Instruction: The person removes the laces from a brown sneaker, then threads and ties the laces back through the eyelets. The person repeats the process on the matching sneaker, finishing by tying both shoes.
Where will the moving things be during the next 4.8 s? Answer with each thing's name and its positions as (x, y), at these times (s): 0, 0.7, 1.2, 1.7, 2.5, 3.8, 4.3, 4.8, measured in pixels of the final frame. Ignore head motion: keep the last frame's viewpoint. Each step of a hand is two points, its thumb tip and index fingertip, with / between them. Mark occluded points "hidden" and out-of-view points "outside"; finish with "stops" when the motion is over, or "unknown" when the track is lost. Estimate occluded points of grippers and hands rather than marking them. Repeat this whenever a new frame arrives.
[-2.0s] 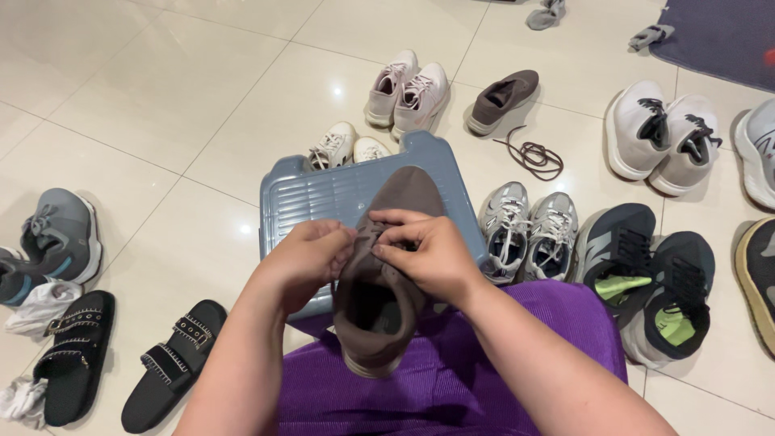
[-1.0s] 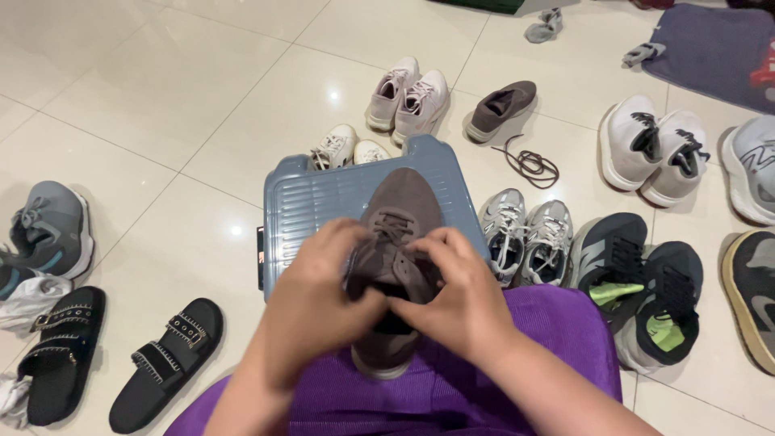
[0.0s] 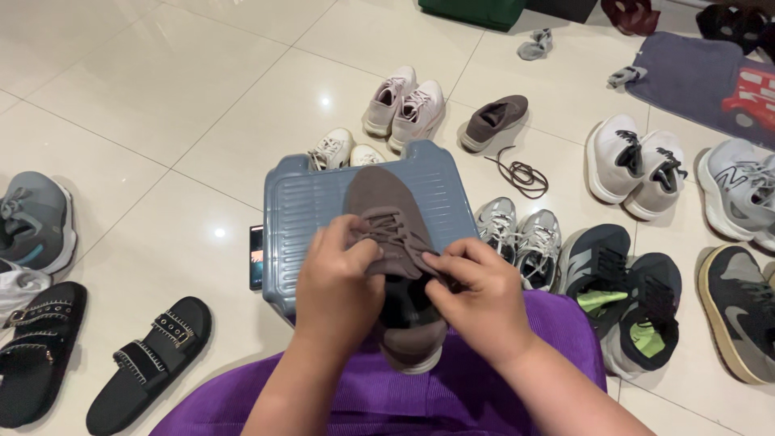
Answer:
brown sneaker: (397, 266) (398, 268) (401, 265) (388, 234) (388, 234) (394, 267) stops
brown shoelace in sneaker: (390, 231) (399, 233) (421, 235) (411, 229) (522, 247) (385, 233) (384, 240) (369, 238)
left hand: (371, 268)/(374, 256) (383, 281)/(371, 247) (385, 276)/(396, 229) (531, 263)/(523, 265) outside/(763, 260) (353, 257)/(370, 257) (370, 257)/(377, 252) (354, 240)/(363, 244)
right hand: (434, 282)/(428, 253) (441, 248)/(441, 245) (460, 241)/(460, 248) (563, 268)/(555, 275) outside (386, 257)/(389, 249) (390, 255)/(394, 253) (385, 259)/(381, 235)

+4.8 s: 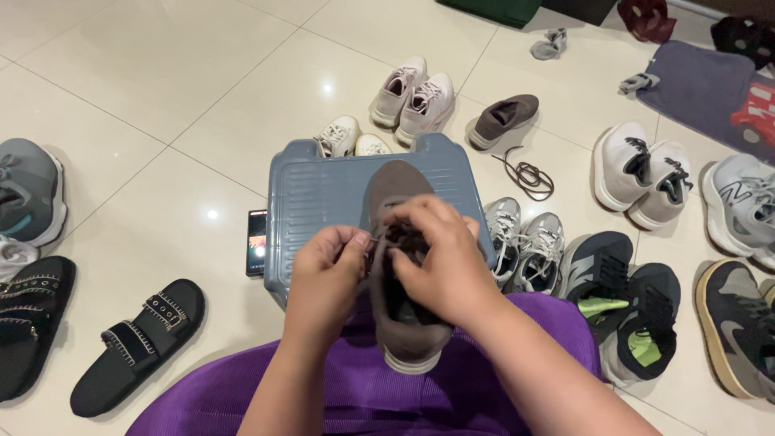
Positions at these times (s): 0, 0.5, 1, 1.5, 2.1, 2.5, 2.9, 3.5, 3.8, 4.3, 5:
brown sneaker: (402, 266) (409, 261) (411, 258) (410, 258) (410, 263) (413, 265) (409, 266) (419, 259) (409, 247) (369, 273) (414, 250)
brown shoelace in sneaker: (378, 234) (327, 238) (320, 253) (396, 224) (399, 226) (406, 227) (387, 233) (407, 224) (326, 220) (142, 210) (373, 220)
left hand: (362, 235)/(371, 239) (132, 240)/(160, 233) outside/(11, 338) (204, 326)/(189, 330) (379, 246)/(375, 243) (395, 241)/(393, 234) (352, 253)/(357, 239) (390, 241)/(389, 241) (227, 214)/(260, 210) outside (294, 184)/(296, 156)
right hand: (394, 257)/(391, 231) (405, 262)/(438, 193) (432, 254)/(465, 216) (419, 261)/(426, 241) (407, 238)/(408, 241) (425, 239)/(420, 243) (411, 263)/(408, 243) (444, 270)/(412, 238) (433, 242)/(383, 206) (214, 218)/(195, 203) (434, 251)/(447, 197)

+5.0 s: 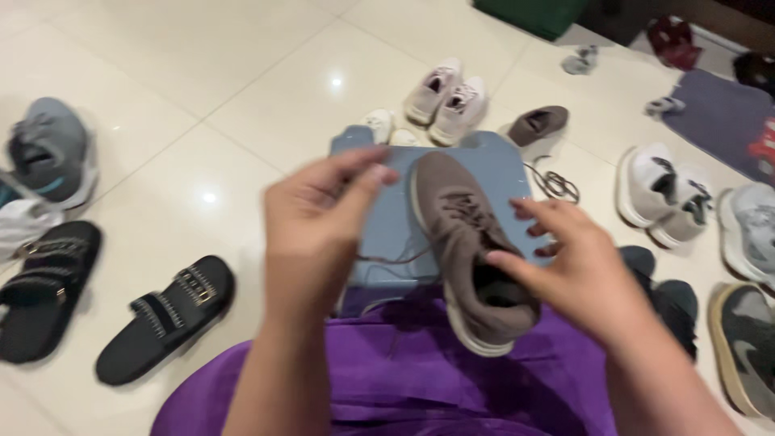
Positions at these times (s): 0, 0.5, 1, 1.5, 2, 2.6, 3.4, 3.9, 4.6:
brown shoelace in sneaker: (448, 218) (465, 217) (463, 217) (456, 219) (466, 230) (535, 232) (463, 228) (473, 220) (459, 223)
left hand: (373, 175)/(373, 147) (487, 238)/(488, 227) (486, 246)/(484, 245) (484, 249)/(481, 251) (457, 263)/(441, 201) (441, 268)/(412, 198) (460, 262)/(446, 247) (472, 253)/(470, 253) (432, 225)/(442, 232)
right hand: (490, 254)/(506, 201) (497, 255)/(494, 247) (499, 242)/(481, 246) (499, 244)/(479, 238) (553, 208)/(540, 217) outside (515, 227)/(511, 220) (495, 249)/(490, 233) (476, 245)/(471, 243)

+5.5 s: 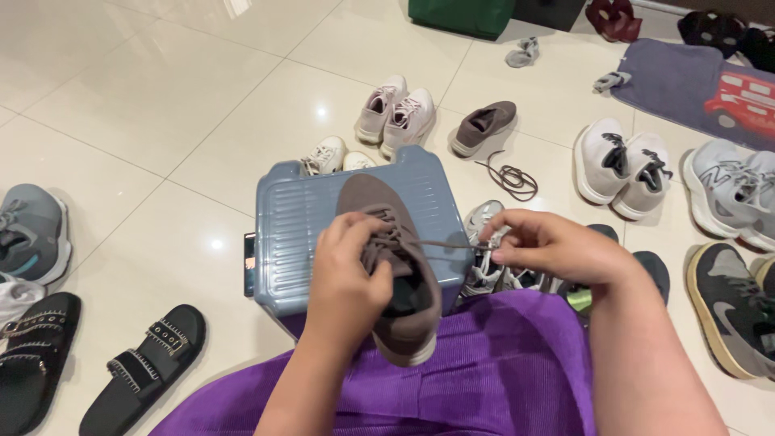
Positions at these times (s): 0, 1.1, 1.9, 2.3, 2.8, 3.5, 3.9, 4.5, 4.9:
brown shoelace in sneaker: (424, 242) (446, 269) (380, 238) (382, 244) (385, 234) (392, 231) (392, 229) (386, 229) (380, 229)
left hand: (380, 259)/(382, 227) (621, 279)/(618, 263) (360, 261)/(362, 263) (361, 261)/(372, 263) (357, 267)/(373, 258) (366, 265)/(370, 254) (367, 265)/(372, 253) (362, 263)/(367, 251) (357, 251)/(369, 253)
right hand: (496, 254)/(491, 255) (644, 248)/(626, 234) (395, 262)/(394, 256) (393, 265)/(391, 258) (383, 271)/(387, 265) (379, 273)/(383, 267) (383, 269)/(386, 261) (376, 265)/(388, 266) (382, 263)/(387, 225)

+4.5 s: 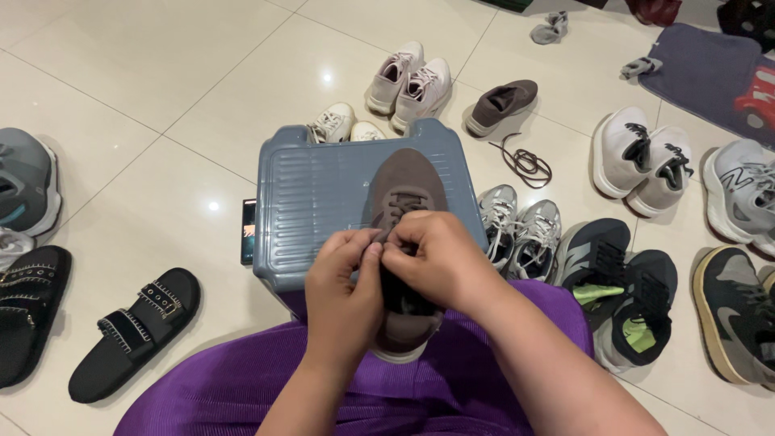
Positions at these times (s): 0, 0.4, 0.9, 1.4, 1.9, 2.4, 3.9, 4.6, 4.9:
brown shoelace in sneaker: (400, 212) (393, 212) (364, 227) (315, 240) (393, 209) (403, 208) (399, 212) (406, 218) (403, 217)
left hand: (373, 247)/(378, 234) (367, 233)/(379, 236) (249, 233)/(265, 241) (65, 290)/(90, 296) (328, 233)/(334, 225) (381, 232)/(376, 237) (390, 246)/(380, 245) (372, 237)/(375, 230) (372, 242)/(372, 248)
right hand: (386, 249)/(399, 251) (394, 247)/(402, 208) (439, 247)/(494, 169) (446, 243)/(481, 173) (409, 239)/(407, 222) (413, 236)/(415, 232) (401, 247)/(397, 234) (417, 246)/(422, 239) (416, 248)/(423, 241)

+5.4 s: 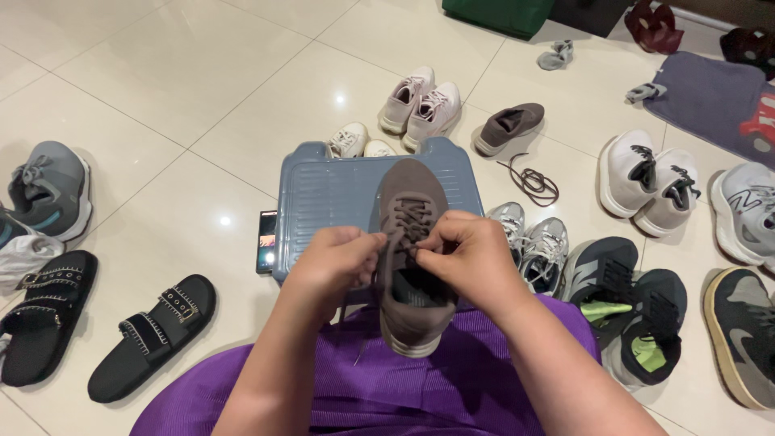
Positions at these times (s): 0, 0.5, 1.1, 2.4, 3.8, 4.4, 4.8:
brown shoelace in sneaker: (408, 225) (403, 227) (392, 227) (312, 188) (404, 208) (394, 212) (395, 215)
left hand: (379, 236)/(375, 258) (352, 232)/(354, 250) (349, 247)/(344, 252) (84, 90)/(198, 77) (423, 233)/(423, 230) (429, 247)/(429, 243) (430, 245)/(428, 243)
right hand: (422, 255)/(425, 247) (423, 250)/(425, 235) (415, 252)/(413, 231) (407, 247)/(403, 218) (443, 242)/(435, 241) (456, 236)/(437, 241) (456, 237)/(436, 244)

